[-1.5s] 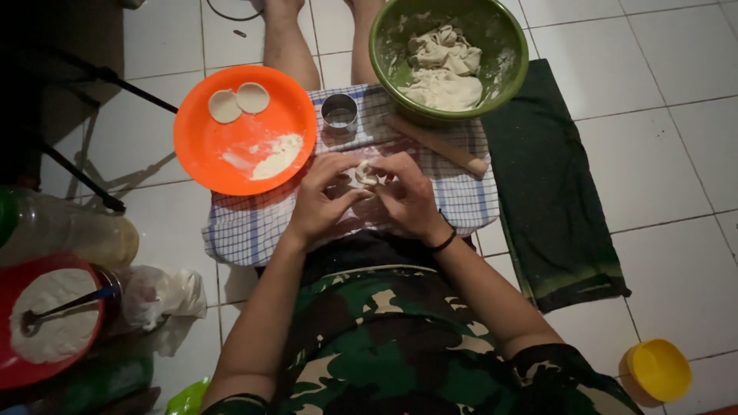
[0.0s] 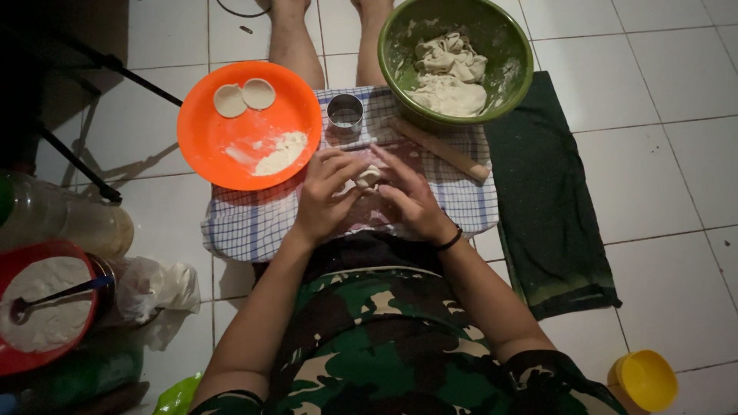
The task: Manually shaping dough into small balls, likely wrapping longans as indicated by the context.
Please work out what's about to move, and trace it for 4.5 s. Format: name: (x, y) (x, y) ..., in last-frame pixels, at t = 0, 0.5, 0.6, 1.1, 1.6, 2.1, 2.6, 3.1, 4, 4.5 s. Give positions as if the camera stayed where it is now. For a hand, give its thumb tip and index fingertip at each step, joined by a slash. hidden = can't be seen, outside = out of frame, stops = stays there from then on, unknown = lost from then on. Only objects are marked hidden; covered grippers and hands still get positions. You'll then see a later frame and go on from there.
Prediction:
small piece of white dough: (369, 176) (340, 169) (337, 169) (360, 187) (380, 183) (362, 172) (364, 178) (362, 181) (365, 177) (370, 180)
left hand: (370, 186)/(370, 161) (356, 170)/(350, 166) (351, 168)/(347, 166) (362, 194)/(369, 190) (377, 194)/(373, 173) (357, 176)/(357, 167) (360, 178)/(359, 166) (371, 196)/(362, 167) (367, 188)/(362, 165) (369, 187)/(369, 172)
right hand: (380, 186)/(372, 148) (370, 195)/(365, 152) (363, 195)/(366, 151) (365, 196)/(363, 179) (377, 180)/(381, 176) (371, 183)/(373, 160) (377, 182)/(370, 181) (370, 185)/(366, 185) (367, 185)/(362, 158) (370, 184)/(369, 169)

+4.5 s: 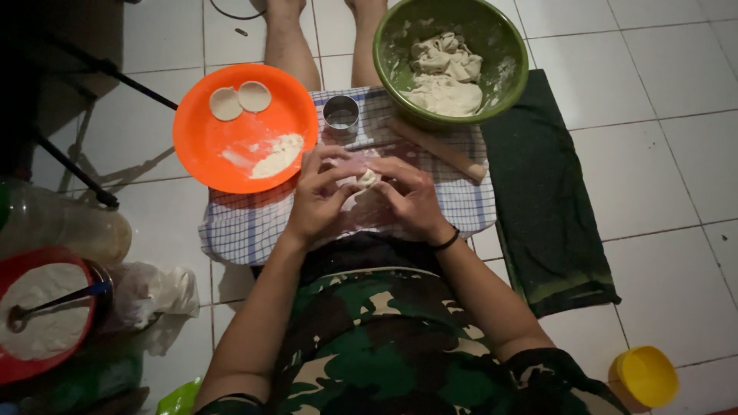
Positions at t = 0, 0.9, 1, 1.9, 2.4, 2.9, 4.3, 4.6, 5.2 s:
small piece of white dough: (368, 179) (356, 168) (358, 168) (347, 171) (348, 176) (353, 181) (349, 169) (347, 165) (368, 175)
left hand: (367, 186)/(366, 171) (362, 177)/(355, 160) (362, 177)/(352, 160) (360, 181)/(352, 165) (357, 181)/(356, 168) (357, 190)/(359, 172) (356, 174)/(346, 162) (352, 169)/(342, 157) (368, 190)/(364, 164)
right hand: (368, 183)/(367, 168) (363, 182)/(364, 152) (362, 183)/(368, 154) (361, 188)/(353, 179) (355, 191)/(355, 179) (353, 201)/(351, 170) (381, 161)/(378, 164) (360, 181)/(361, 158) (370, 181)/(374, 172)

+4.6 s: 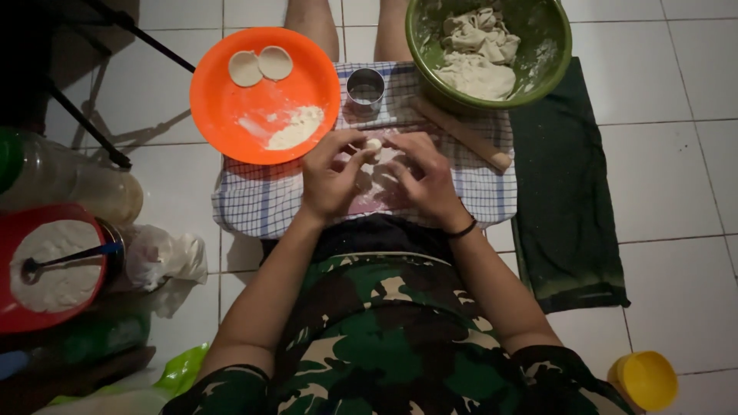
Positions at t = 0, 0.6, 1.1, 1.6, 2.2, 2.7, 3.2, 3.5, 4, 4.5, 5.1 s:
small piece of white dough: (372, 145) (391, 158) (372, 155) (368, 157) (380, 162) (388, 163) (386, 166) (379, 156) (372, 158) (386, 164) (381, 158)
left hand: (377, 150)/(368, 136) (391, 173)/(390, 145) (383, 165)/(377, 140) (380, 164)/(375, 132) (389, 179)/(379, 132) (389, 176)/(384, 146) (401, 179)/(395, 157) (391, 164)/(385, 144) (385, 161)/(381, 146) (391, 173)/(385, 137) (389, 168)/(384, 150)
right hand: (384, 163)/(387, 139) (393, 164)/(398, 155) (383, 167)/(377, 153) (380, 181)/(376, 167) (375, 176)/(377, 150) (392, 170)/(394, 160) (387, 175)/(392, 173) (391, 167)/(383, 159) (384, 173)/(383, 145) (392, 168)/(392, 156) (388, 165)/(384, 155)

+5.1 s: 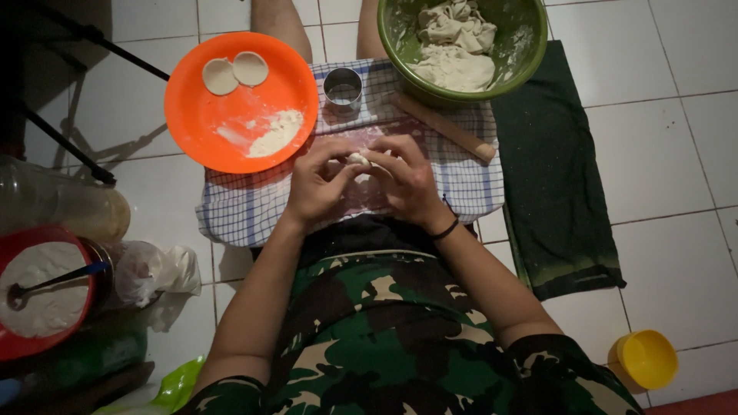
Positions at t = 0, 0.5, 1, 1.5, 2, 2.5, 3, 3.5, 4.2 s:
small piece of white dough: (357, 158) (360, 165) (363, 160) (362, 156) (367, 156) (367, 151) (374, 149) stops
left hand: (367, 168)/(361, 150) (362, 169)/(348, 139) (368, 163)/(359, 134) (364, 158)/(362, 148) (372, 167)/(361, 137) (368, 159)/(362, 145) (365, 157)/(369, 146) stops
right hand: (365, 165)/(360, 155) (371, 168)/(364, 159) (370, 164)/(370, 156) (372, 163)/(368, 145) (380, 160)/(377, 153) (374, 156)/(379, 130) (378, 153)/(379, 141) (374, 159)/(377, 144) (372, 155)/(374, 142)

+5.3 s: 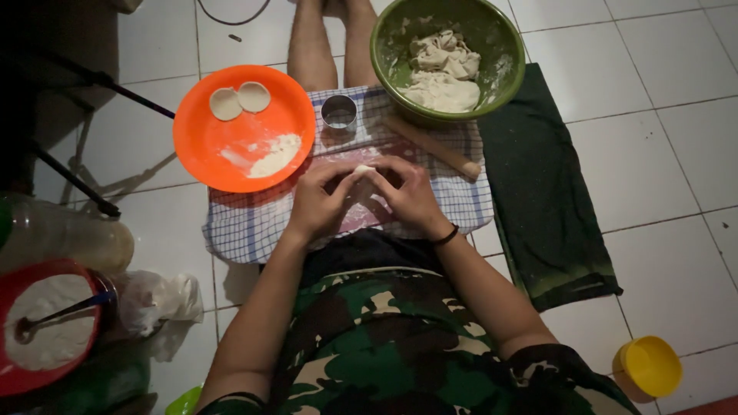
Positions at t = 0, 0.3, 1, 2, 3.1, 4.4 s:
small piece of white dough: (364, 169) (365, 170) (366, 171) (355, 162) (346, 168) (350, 168)
left hand: (361, 178)/(362, 169) (363, 179)/(362, 169) (368, 175)/(368, 170) (350, 170)/(351, 156) (351, 172)/(348, 164) (352, 174)/(350, 165)
right hand: (365, 176)/(367, 167) (365, 176)/(369, 167) (407, 122)/(416, 100) (358, 166)/(357, 159) (355, 183)/(353, 163) (358, 174)/(348, 168)

